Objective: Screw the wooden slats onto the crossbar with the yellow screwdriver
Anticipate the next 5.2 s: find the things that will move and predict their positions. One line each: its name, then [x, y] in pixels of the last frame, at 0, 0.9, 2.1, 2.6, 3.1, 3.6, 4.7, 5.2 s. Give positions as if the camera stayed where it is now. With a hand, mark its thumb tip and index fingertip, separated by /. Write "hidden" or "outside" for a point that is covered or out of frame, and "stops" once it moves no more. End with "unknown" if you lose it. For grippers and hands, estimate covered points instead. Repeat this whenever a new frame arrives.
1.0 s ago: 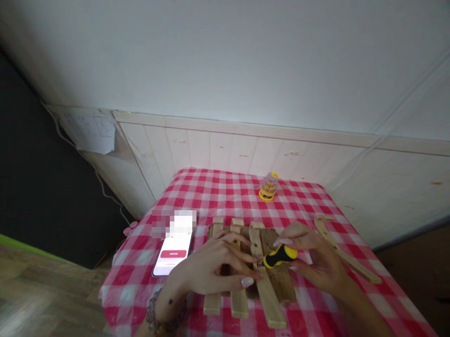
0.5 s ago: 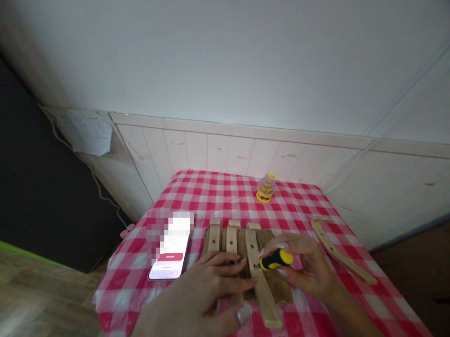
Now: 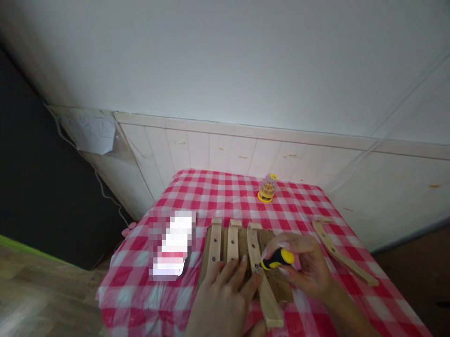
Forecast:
yellow and black screwdriver: [276, 259] [268, 254] [271, 256] [280, 257] [270, 260] [270, 261] [272, 252] [268, 259]
left hand: [271, 326]/[260, 276] [256, 313]/[262, 274] [259, 312]/[263, 275] [256, 312]/[263, 275] [257, 311]/[262, 275] [264, 317]/[263, 276] [263, 316]/[262, 274] [266, 318]/[262, 277]
right hand: [279, 265]/[281, 249] [277, 252]/[263, 239] [280, 257]/[270, 247] [272, 252]/[280, 243] [283, 276]/[258, 250] [274, 274]/[258, 246] [269, 253]/[271, 240] [276, 260]/[257, 249]

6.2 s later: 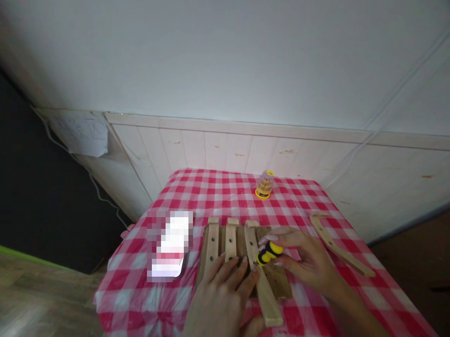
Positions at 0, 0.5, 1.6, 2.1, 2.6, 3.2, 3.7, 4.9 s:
left hand: [270, 323]/[259, 271] [276, 332]/[256, 273] [273, 328]/[273, 287] stops
right hand: [275, 257]/[267, 242] [269, 251]/[272, 235] [271, 259]/[265, 241] [269, 260]/[262, 246] [273, 252]/[258, 234] [265, 246]/[263, 245] [283, 255]/[261, 224] [265, 256]/[263, 253]

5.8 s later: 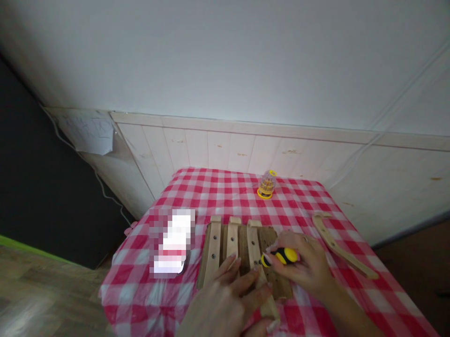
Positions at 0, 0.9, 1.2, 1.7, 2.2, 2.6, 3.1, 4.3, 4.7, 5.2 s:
yellow and black screwdriver: [279, 256] [272, 264] [275, 261] [272, 254] [334, 233] [379, 206] [337, 219] [291, 232] [294, 234] [303, 217]
curved wooden slat: [337, 248] [337, 248] [337, 248] [337, 248] [337, 248] [337, 248] [337, 250] [279, 264] stops
left hand: [277, 327]/[274, 289] [276, 326]/[274, 288] [276, 324]/[274, 287] [279, 324]/[274, 286] [283, 323]/[276, 296] [265, 314]/[268, 300] [262, 333]/[271, 332] outside/[282, 279] [289, 305]/[281, 274] [281, 300]/[279, 274]
right hand: [263, 249]/[272, 251] [279, 259]/[254, 236] [266, 256]/[263, 249] [261, 232]/[263, 230] [353, 210]/[335, 208] [345, 196]/[342, 195] [320, 216]/[313, 216] [268, 225]/[263, 220] [267, 227]/[263, 220] [296, 216]/[284, 209]

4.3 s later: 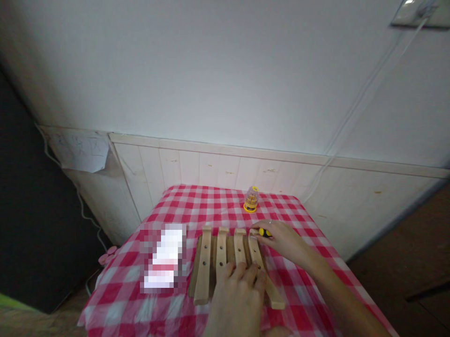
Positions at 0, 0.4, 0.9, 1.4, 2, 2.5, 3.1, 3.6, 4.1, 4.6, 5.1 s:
yellow and black screwdriver: [266, 233] [267, 233] [279, 225] [276, 229] [278, 224] stops
small metal screw: hidden hidden hidden hidden [265, 236] [263, 232] [261, 245] [255, 250] stops
left hand: outside/[264, 282] [271, 307]/[264, 279] [265, 305]/[263, 281] [260, 300]/[262, 281] [256, 303]/[263, 281] [255, 303]/[263, 281] [255, 300]/[263, 279] [254, 301]/[262, 280] [251, 296]/[263, 281] [254, 300]/[263, 279] [254, 302]/[262, 278]
right hand: [252, 234]/[248, 231] [250, 236]/[248, 230] [276, 227]/[266, 221] [273, 230]/[263, 226] [263, 231]/[266, 239] [272, 231]/[263, 234] [268, 242]/[259, 234] [263, 249]/[251, 252] [262, 250]/[252, 256] [262, 250]/[252, 255] [259, 249]/[252, 256]

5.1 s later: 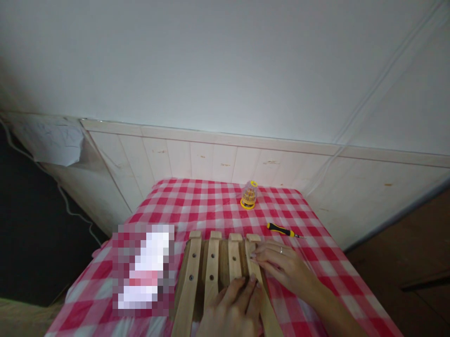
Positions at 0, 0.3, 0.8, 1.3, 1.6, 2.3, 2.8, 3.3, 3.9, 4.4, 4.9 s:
left hand: [250, 314]/[260, 285] [251, 315]/[260, 285] [252, 319]/[259, 286] [251, 325]/[260, 288] [251, 326]/[260, 286] [255, 328]/[260, 284] [252, 319]/[260, 281] [253, 324]/[264, 285] stops

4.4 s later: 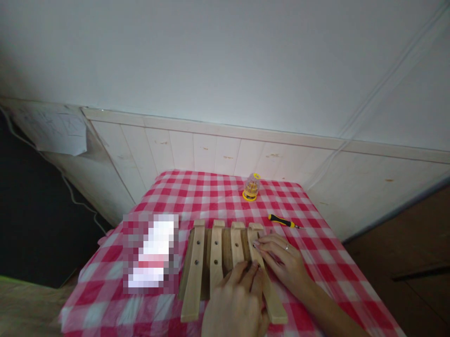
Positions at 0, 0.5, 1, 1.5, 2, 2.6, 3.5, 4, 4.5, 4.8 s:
yellow and black screwdriver: [283, 221] [283, 221] [283, 221] [284, 219] [289, 220] [275, 227] [277, 228] [275, 227] [271, 226] [277, 234]
left hand: [253, 305]/[263, 268] [252, 303]/[263, 270] [254, 304]/[262, 268] [258, 305]/[261, 265] outside/[264, 270] [293, 325]/[264, 273] [295, 324]/[266, 276] [295, 325]/[266, 278] stops
right hand: [262, 245]/[255, 252] [261, 245]/[255, 252] [282, 222]/[274, 222] [277, 215]/[274, 218] [290, 217]/[290, 207] [275, 224]/[276, 214] [276, 226]/[279, 217] [272, 226]/[278, 217] [283, 222]/[267, 207] [276, 228]/[283, 225]

